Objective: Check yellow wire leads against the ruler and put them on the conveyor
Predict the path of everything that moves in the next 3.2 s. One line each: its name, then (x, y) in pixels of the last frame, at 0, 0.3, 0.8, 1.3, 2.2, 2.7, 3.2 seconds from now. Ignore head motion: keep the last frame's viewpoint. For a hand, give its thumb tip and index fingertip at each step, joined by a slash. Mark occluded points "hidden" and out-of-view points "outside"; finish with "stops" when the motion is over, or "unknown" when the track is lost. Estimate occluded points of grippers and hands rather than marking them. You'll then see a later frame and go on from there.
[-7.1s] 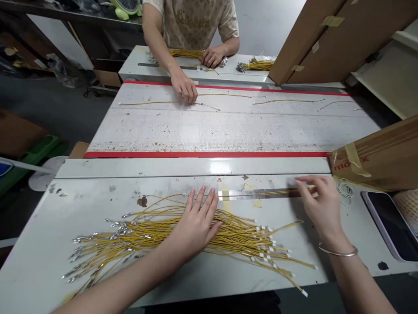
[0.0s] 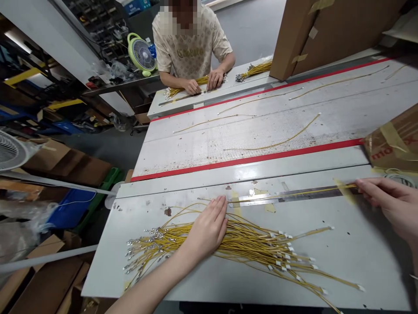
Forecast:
yellow wire lead: (281, 194) (272, 195) (267, 196) (266, 197) (257, 196) stops
right hand: (353, 184)/(359, 189) (345, 184)/(350, 181) (346, 180)/(347, 182) (344, 180)/(349, 181) (234, 199)/(236, 202) (238, 197)/(239, 203) (239, 198)/(240, 202)

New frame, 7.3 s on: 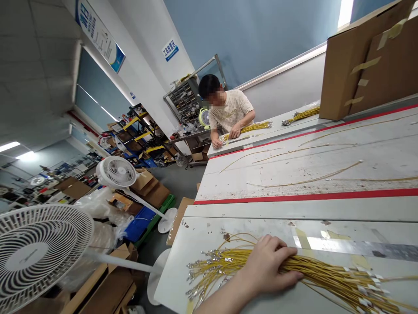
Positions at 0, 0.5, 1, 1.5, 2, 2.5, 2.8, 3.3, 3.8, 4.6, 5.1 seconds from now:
yellow wire lead: hidden hidden hidden hidden hidden hidden (276, 253) (289, 253) (289, 257) (389, 244) (383, 248)
left hand: (304, 281)/(297, 250) (303, 281)/(296, 252) (286, 277)/(291, 263) (320, 266)/(325, 265) (323, 265)/(330, 267) (323, 265)/(332, 264) (331, 261)/(333, 271) (325, 255)/(328, 264) (349, 266)/(350, 275) (279, 239)/(286, 242) (300, 256)/(296, 227)

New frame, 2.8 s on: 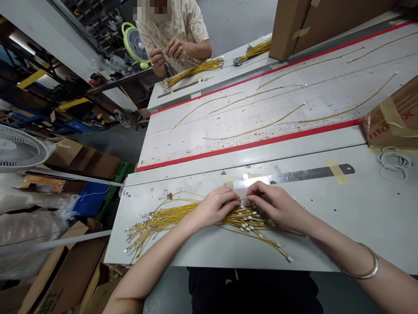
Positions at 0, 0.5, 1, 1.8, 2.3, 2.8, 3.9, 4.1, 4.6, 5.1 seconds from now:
yellow wire lead: (199, 208) (206, 208) (205, 210) (277, 180) (275, 182) (268, 177) (265, 177) (265, 178) (258, 179) (251, 180)
left hand: (239, 201)/(240, 207) (233, 200)/(237, 205) (247, 204)/(247, 209) (205, 194)/(213, 194) (221, 202)/(222, 180) (222, 205)/(222, 183) (224, 206)/(223, 183) (225, 206)/(223, 183) (226, 206)/(222, 184) (229, 208)/(224, 186)
right hand: (249, 197)/(248, 201) (262, 189)/(259, 191) (260, 195)/(260, 199) unknown

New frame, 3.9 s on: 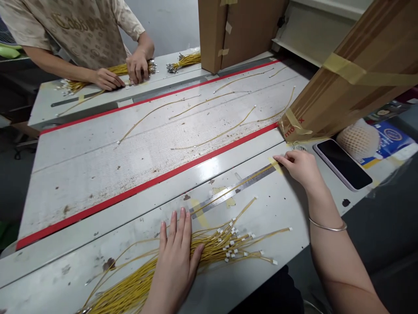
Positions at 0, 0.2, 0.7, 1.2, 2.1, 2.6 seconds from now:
yellow wire lead: (232, 188) (232, 189) (226, 194) (220, 197) (216, 201) (216, 199)
left hand: (199, 240)/(190, 213) (199, 240)/(191, 213) (201, 240)/(190, 216) (204, 239)/(192, 213) (207, 240)/(193, 214) (196, 247)/(182, 222)
right hand: (275, 153)/(289, 166) (275, 154)/(289, 166) (265, 155)/(277, 166) (196, 212)/(198, 214) (198, 209)/(201, 213) (196, 201)/(201, 205)

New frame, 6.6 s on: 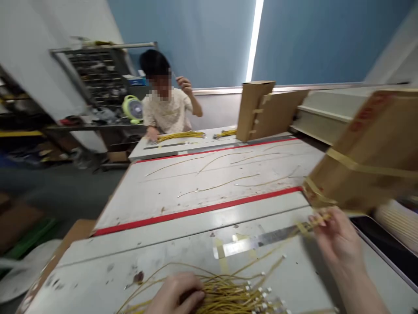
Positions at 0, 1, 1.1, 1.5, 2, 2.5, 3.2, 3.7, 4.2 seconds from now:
yellow wire lead: (255, 261) (253, 229) (255, 228) (253, 234) (255, 233) (258, 232) (254, 234) (253, 238) (249, 239)
left hand: (204, 288)/(205, 302) (172, 255)/(181, 253) (173, 255)/(182, 257) (180, 256)/(183, 261) (180, 253)/(185, 256) (181, 257)/(188, 245) (211, 269)/(211, 242) (210, 276)/(216, 249) (214, 277)/(216, 247)
right hand: (330, 205)/(327, 215) (320, 208)/(316, 206) (320, 208)/(315, 206) (306, 209)/(313, 220) (307, 212)/(317, 223) (309, 214)/(319, 224) (303, 214)/(313, 225) (303, 219)/(306, 218) (303, 220)/(304, 222)

